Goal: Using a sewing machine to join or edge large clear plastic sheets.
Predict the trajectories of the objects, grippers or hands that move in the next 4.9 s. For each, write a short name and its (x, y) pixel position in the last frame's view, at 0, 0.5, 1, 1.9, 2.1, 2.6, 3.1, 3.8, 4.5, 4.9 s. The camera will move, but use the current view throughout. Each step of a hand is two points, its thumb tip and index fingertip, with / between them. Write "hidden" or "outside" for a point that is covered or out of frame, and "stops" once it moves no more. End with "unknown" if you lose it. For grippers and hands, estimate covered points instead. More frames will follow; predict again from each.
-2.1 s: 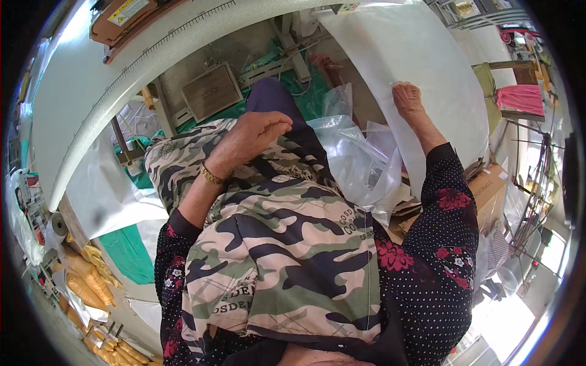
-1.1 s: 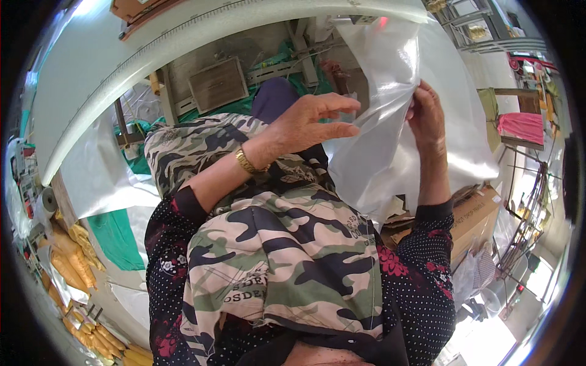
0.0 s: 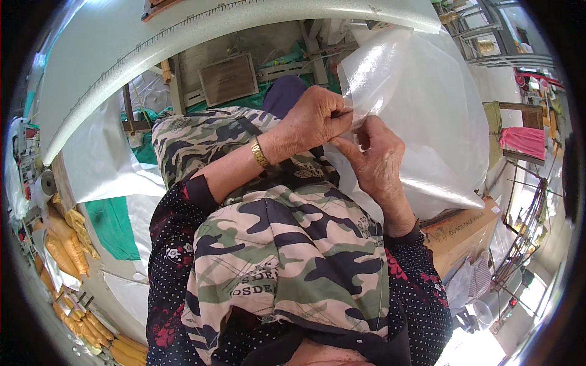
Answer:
clear plastic sheet: (394, 119) (372, 112) (296, 143) (244, 150) (313, 109) (365, 108) (360, 151) stops
clear plastic sheet: hidden hidden hidden (416, 109) (416, 109) (416, 109) (416, 109) (429, 98) (427, 108) (425, 112)
left hand: (351, 120)/(343, 122) (238, 64)/(233, 73) (115, 150)/(119, 151) (110, 118)/(112, 119) (210, 77)/(210, 75) (301, 133)/(303, 126) (216, 54)/(232, 44) (199, 58)/(207, 53) (210, 68)/(216, 64) (229, 64)/(242, 64)
right hand: (341, 135)/(357, 131) (457, 116)/(457, 122) (489, 149)/(489, 143) (488, 168)/(491, 165) (455, 115)/(468, 99) (333, 134)/(335, 128) (395, 104)/(394, 99) (412, 107)/(412, 108) (429, 105)/(431, 105) (461, 96)/(455, 101)

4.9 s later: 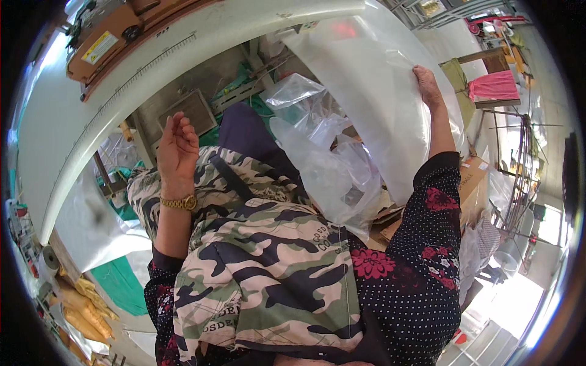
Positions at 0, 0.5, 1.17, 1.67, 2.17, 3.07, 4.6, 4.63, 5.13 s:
clear plastic sheet: (380, 96) (348, 117) (322, 123) (310, 127) (252, 173) (219, 123) (318, 161) stops
clear plastic sheet: hidden hidden hidden hidden (383, 62) hidden (390, 85) (389, 85) (385, 91)
left hand: (169, 118)/(180, 113) (308, 122)/(317, 120) (295, 124)/(299, 130) (257, 128)/(245, 138) (86, 226)/(84, 226) (107, 154)/(105, 149) (235, 156)/(238, 147) (235, 156)/(239, 148) (233, 150)/(237, 142)
right hand: (412, 67)/(407, 74) (343, 96)/(327, 100) (317, 117)/(316, 119) (314, 125)/(321, 126) (457, 117)/(458, 116) (426, 79)/(425, 72) (369, 102)/(369, 102) (370, 102)/(370, 102) (411, 77)/(412, 79)

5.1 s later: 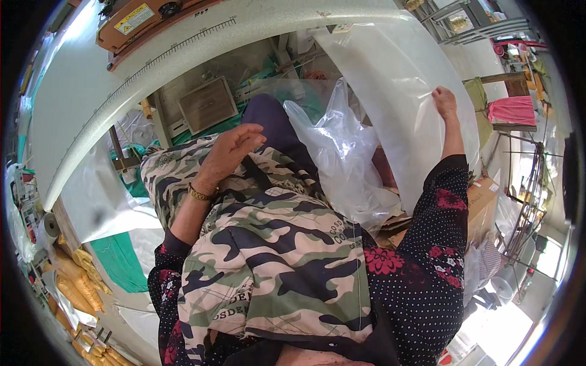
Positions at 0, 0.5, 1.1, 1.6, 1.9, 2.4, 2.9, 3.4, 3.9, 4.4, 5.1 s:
clear plastic sheet: (407, 101) (403, 114) (369, 124) (367, 122) (364, 123) (361, 120) (336, 130) (272, 159) (239, 152) (358, 94) (338, 138)
left hand: (257, 139)/(261, 131) (304, 127)/(313, 122) (331, 127)/(339, 127) (330, 131)/(337, 131) (330, 131)/(336, 130) (321, 119)/(320, 120) (240, 109)/(234, 112) (90, 194)/(95, 184) (69, 207)/(69, 194) (215, 104)/(209, 93) (254, 153)/(257, 142)
right hand: (435, 90)/(436, 92) (425, 78)/(413, 75) (379, 96)/(364, 95) (376, 98)/(361, 97) (368, 99)/(359, 106) (346, 122)/(353, 124) (378, 110)/(374, 118) (464, 133)/(461, 131) (434, 122)/(432, 118) (423, 105)/(427, 94) (309, 162)/(315, 153)

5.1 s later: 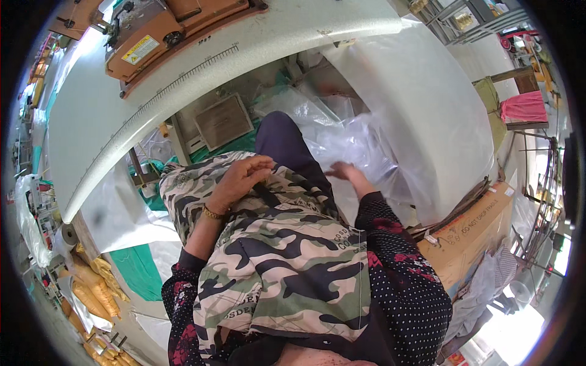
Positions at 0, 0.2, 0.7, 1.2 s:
left hand: (268, 173)/(271, 161) (266, 163)/(271, 154) (260, 162)/(264, 154) (256, 159)/(263, 153)
right hand: (324, 175)/(331, 166) (340, 139)/(346, 132) (360, 142)/(369, 131) (403, 116)/(404, 115)

